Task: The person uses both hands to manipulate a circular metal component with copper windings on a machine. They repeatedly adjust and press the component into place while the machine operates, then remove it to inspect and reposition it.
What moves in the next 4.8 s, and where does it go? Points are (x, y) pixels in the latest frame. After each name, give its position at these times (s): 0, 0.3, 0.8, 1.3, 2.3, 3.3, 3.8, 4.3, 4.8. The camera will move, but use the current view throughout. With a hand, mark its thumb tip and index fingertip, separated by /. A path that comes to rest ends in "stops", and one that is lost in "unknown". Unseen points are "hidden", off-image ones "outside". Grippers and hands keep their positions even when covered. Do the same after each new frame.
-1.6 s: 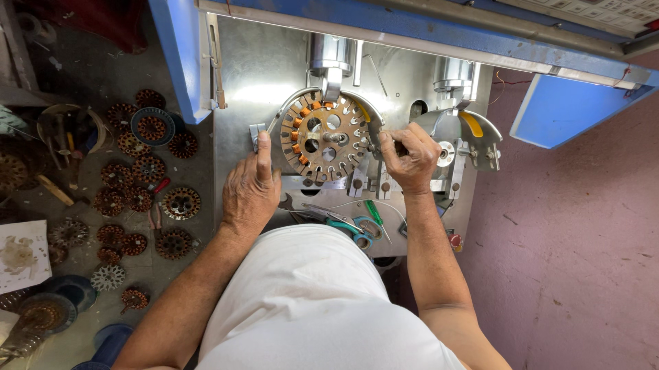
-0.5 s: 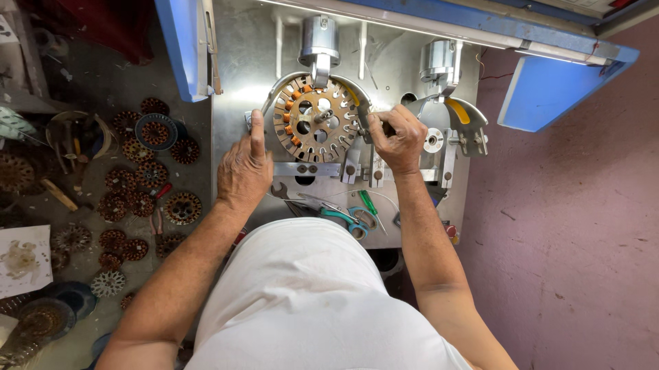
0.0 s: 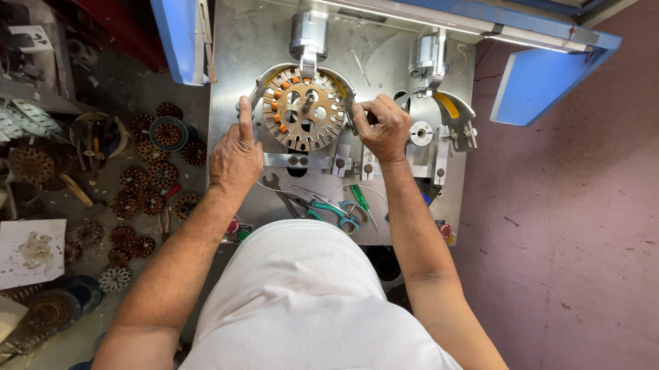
left hand: (256, 145)/(239, 101) (256, 145)/(238, 100) (261, 142)/(241, 98) (261, 140)/(243, 100) (272, 142)/(244, 103) (260, 180)/(233, 153) (263, 181)/(238, 153) (263, 186)/(240, 158) (263, 197)/(243, 174)

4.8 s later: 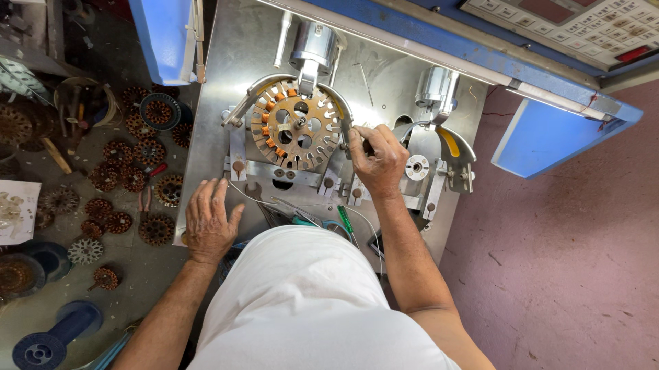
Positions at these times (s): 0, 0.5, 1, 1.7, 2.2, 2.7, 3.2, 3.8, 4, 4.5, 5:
left hand: (243, 208)/(224, 182) (239, 206)/(222, 181) (236, 203)/(214, 176) (231, 190)/(215, 166) (233, 196)/(217, 175) (233, 198)/(214, 176) (234, 198)/(214, 175) (277, 201)/(252, 169) (291, 195)/(249, 150) (289, 180)/(242, 137) (291, 180)/(243, 138)

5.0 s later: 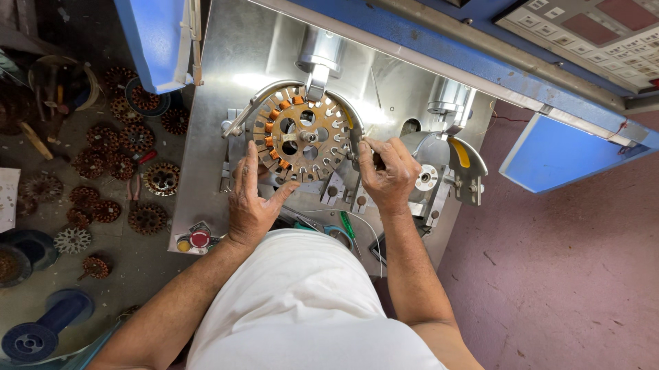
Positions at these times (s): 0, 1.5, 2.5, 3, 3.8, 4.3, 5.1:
left hand: (299, 189)/(250, 145) (282, 196)/(264, 159) (286, 191)/(257, 149) (278, 165)/(246, 118) stops

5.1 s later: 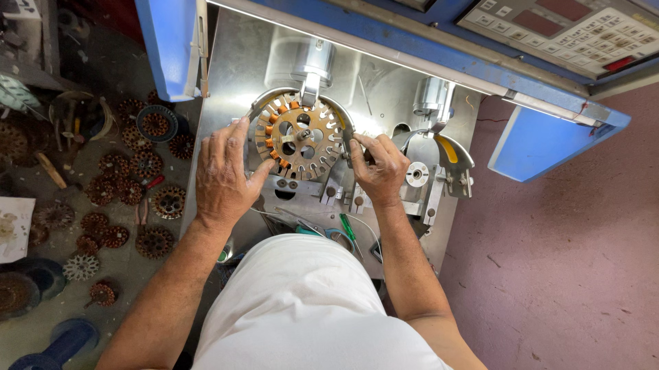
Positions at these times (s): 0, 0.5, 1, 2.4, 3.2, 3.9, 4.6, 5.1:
left hand: (274, 167)/(245, 120) (274, 168)/(244, 121) (272, 166)/(244, 119) (273, 166)/(245, 121) (271, 165)/(243, 120) (260, 167)/(244, 121) stops

